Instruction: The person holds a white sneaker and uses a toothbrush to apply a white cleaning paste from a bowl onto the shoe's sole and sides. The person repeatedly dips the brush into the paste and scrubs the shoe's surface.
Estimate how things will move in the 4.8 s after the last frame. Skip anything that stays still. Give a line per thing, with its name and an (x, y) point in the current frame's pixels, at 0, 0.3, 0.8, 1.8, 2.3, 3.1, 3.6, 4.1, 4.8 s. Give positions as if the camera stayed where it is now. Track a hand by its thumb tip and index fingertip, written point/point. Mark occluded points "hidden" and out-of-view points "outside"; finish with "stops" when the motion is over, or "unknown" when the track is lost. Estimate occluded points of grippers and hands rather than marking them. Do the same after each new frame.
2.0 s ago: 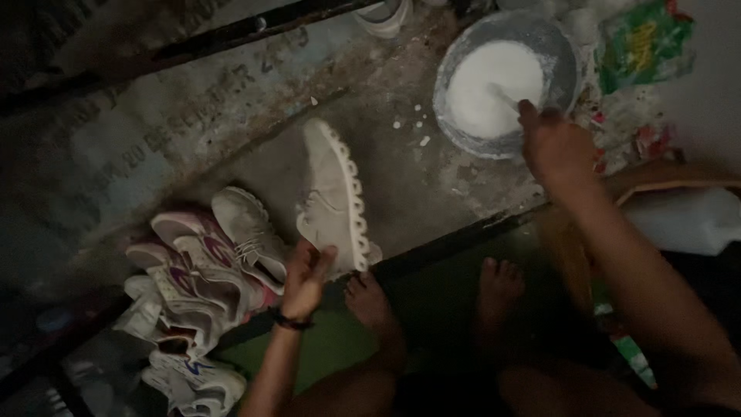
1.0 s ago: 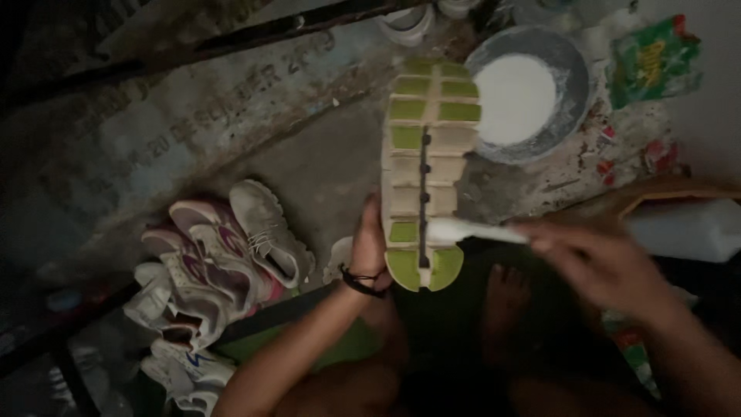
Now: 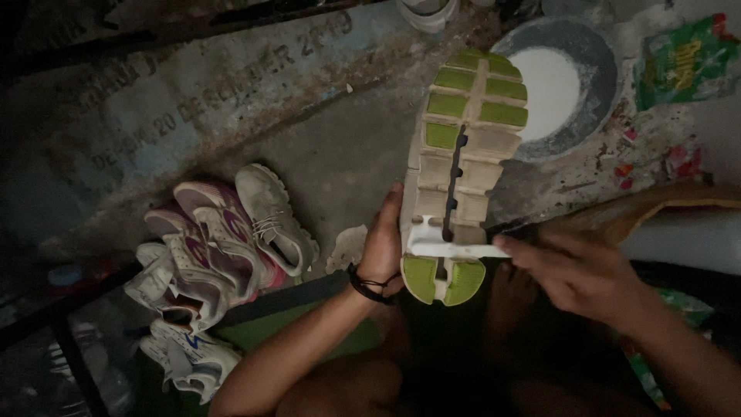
white sneaker with green sole pads: (457, 176) (458, 176) (456, 171) (450, 169) (455, 170) (397, 151) (350, 130) (322, 129) (352, 133)
white toothbrush: (469, 250) (465, 251) (476, 254) (454, 290) (458, 266) (528, 127) (481, 224) (444, 242) (471, 226)
left hand: (397, 194)/(432, 192) (399, 193)/(436, 195) (395, 189)/(420, 215) (391, 188)/(422, 189) (392, 188)/(427, 193) (357, 175)/(388, 168) (324, 187)/(358, 155) (302, 195)/(336, 156) (321, 189)/(358, 158)
right hand: (527, 267)/(503, 250) (525, 271)/(497, 251) (540, 274)/(515, 259) (506, 283)/(485, 280) (522, 283)/(494, 270) (548, 162)/(541, 140) (534, 268)/(519, 246) (499, 290)/(481, 257) (527, 239)/(539, 262)

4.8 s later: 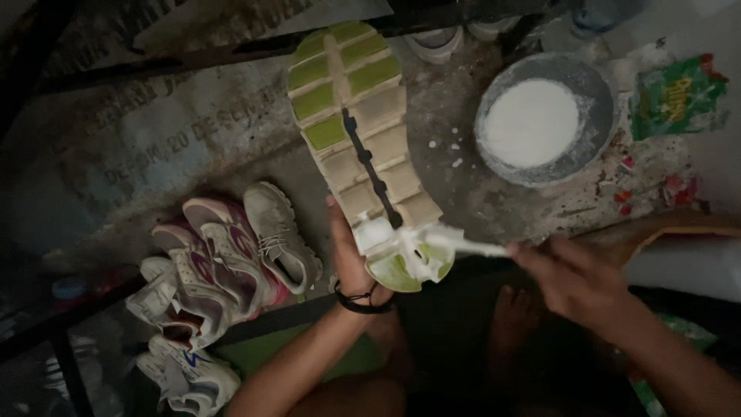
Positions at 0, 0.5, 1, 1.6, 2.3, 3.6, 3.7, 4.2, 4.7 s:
white sneaker with green sole pads: (365, 156) (384, 165) (415, 183) (441, 199) (443, 203) (449, 215) (436, 212) (422, 205) (439, 216)
white toothbrush: (477, 248) (547, 161) (537, 165) (468, 254) (493, 269) (552, 197) (580, 162) (528, 166) (571, 176)
left hand: (334, 209)/(370, 180) (349, 208)/(389, 194) (366, 208)/(409, 198) (383, 216)/(412, 214) (383, 217)/(416, 224) (388, 224)/(422, 225) (380, 222)/(415, 227) (397, 189)/(411, 208) (388, 220)/(417, 231)
right hand: (532, 262)/(544, 285) (570, 194)/(555, 168) (569, 185)/(558, 180) (538, 293)/(521, 260) (538, 296)/(533, 274) (600, 206)/(591, 206) (620, 184)/(615, 182) (552, 185)/(546, 181) (619, 190)/(608, 186)

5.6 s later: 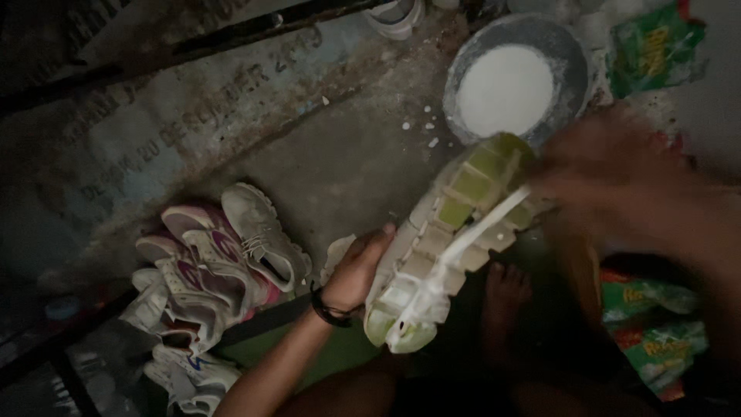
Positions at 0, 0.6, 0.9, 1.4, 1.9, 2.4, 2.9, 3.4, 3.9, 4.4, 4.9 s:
white sneaker with green sole pads: (441, 243) (446, 246) (447, 252) (438, 255) (370, 214) (390, 234) (413, 260) (417, 260) (415, 257) (369, 204) (391, 198)
white toothbrush: (486, 222) (515, 194) (535, 187) (551, 172) (505, 107) (538, 142) (530, 171) (551, 165) (563, 143) (504, 131) (482, 226)
left hand: (391, 233)/(419, 255) (389, 234)/(420, 253) (390, 241)/(421, 252) (386, 241)/(408, 257) (354, 219)/(373, 228) (343, 234)/(373, 241) (362, 245)/(397, 251) (366, 249)/(390, 258) (363, 249)/(389, 257) (336, 211)/(368, 211) (345, 216)/(382, 210)
right hand: (570, 225)/(528, 201) (606, 201)/(571, 166) (599, 157)/(580, 152) (606, 156)/(589, 148) (539, 152)/(520, 121) (575, 158)/(560, 151) (590, 171)/(564, 162) (603, 166)/(583, 151) (594, 151)/(577, 145) (528, 161)/(513, 141) (538, 242)/(511, 224)

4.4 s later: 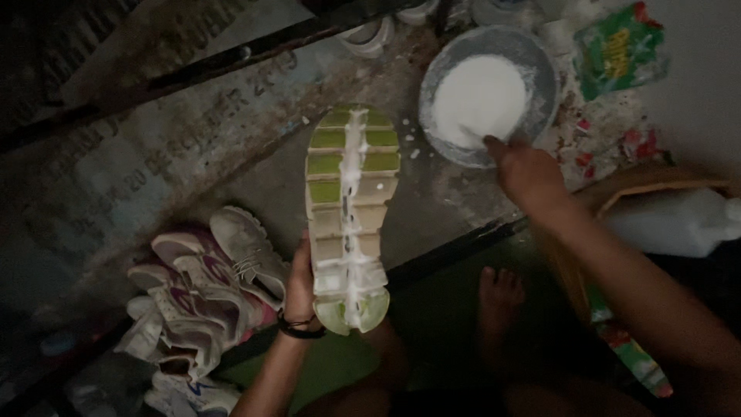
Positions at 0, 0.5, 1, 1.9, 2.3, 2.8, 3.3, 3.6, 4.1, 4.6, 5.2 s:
white sneaker with green sole pads: (351, 219) (370, 214) (370, 218) (393, 222) (389, 224) (388, 226) (370, 224) (367, 221) (381, 225) (399, 235) (398, 236)
white toothbrush: (480, 138) (462, 234) (434, 261) (402, 262) (408, 245) (411, 245) (462, 216) (484, 126) (495, 169) (420, 226) (420, 227)
left hand: (317, 229)/(350, 226) (326, 234)/(363, 225) (322, 239)/(361, 227) (337, 239)/(370, 235) (333, 240)/(367, 236) (333, 240)/(369, 236) (327, 240)/(366, 233) (333, 228)/(364, 226) (331, 240)/(365, 236) (345, 246)/(378, 243) (342, 247)/(376, 236)
right hand: (506, 166)/(490, 147) (517, 247)/(490, 231) (483, 264)/(457, 252) (463, 268)/(432, 256) (472, 266)/(441, 245) (474, 261)/(448, 249) (516, 231)/(496, 223) (513, 162)/(498, 137) (533, 195)/(515, 182) (481, 245)/(450, 229) (486, 239)/(450, 236)

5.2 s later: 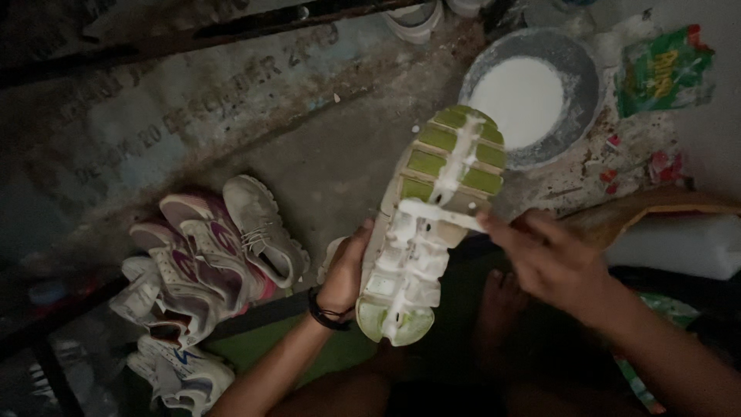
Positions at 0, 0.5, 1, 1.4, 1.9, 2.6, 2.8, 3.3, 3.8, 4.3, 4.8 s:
white sneaker with green sole pads: (425, 226) (417, 224) (407, 219) (402, 217) (390, 209) (429, 231) (425, 230) (418, 227) (414, 228) (428, 234) (422, 229)
white toothbrush: (454, 218) (447, 215) (473, 230) (530, 154) (502, 155) (469, 202) (459, 216) (487, 228) (489, 226) (462, 201) (460, 199)
left hand: (368, 229)/(402, 223) (366, 229)/(402, 224) (361, 226)/(399, 219) (351, 227)/(391, 219) (356, 215)/(384, 214) (377, 231)/(409, 228) (377, 232)/(411, 232) (367, 232)/(397, 230) (368, 232)/(404, 228) (378, 236)/(409, 239) (373, 230)/(409, 227)
right hand: (518, 237)/(487, 229) (516, 242)/(482, 223) (521, 255)/(505, 234) (561, 197)/(553, 179) (529, 180)/(517, 167) (521, 235)/(499, 208) (516, 230)/(493, 217) (540, 247)/(522, 229) (567, 250)/(535, 233) (532, 231)/(501, 213) (530, 229)/(504, 215)

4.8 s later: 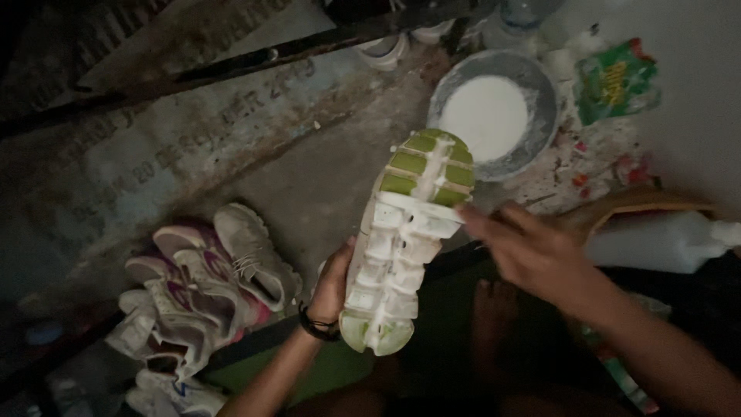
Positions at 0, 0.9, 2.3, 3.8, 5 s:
white sneaker with green sole pads: (401, 241) (365, 219) (396, 245) (376, 237) (406, 257)
white toothbrush: (431, 210) (481, 163) (437, 195) (476, 218) (467, 194)
left hand: (354, 245)/(389, 240) (323, 230)/(358, 226) (346, 249)/(377, 248) (332, 248)/(374, 241) (355, 257)/(370, 270)
right hand: (499, 234)/(472, 222) (506, 175)/(496, 170) (515, 220)/(478, 204) (541, 229)/(515, 216) (526, 229)/(497, 200)

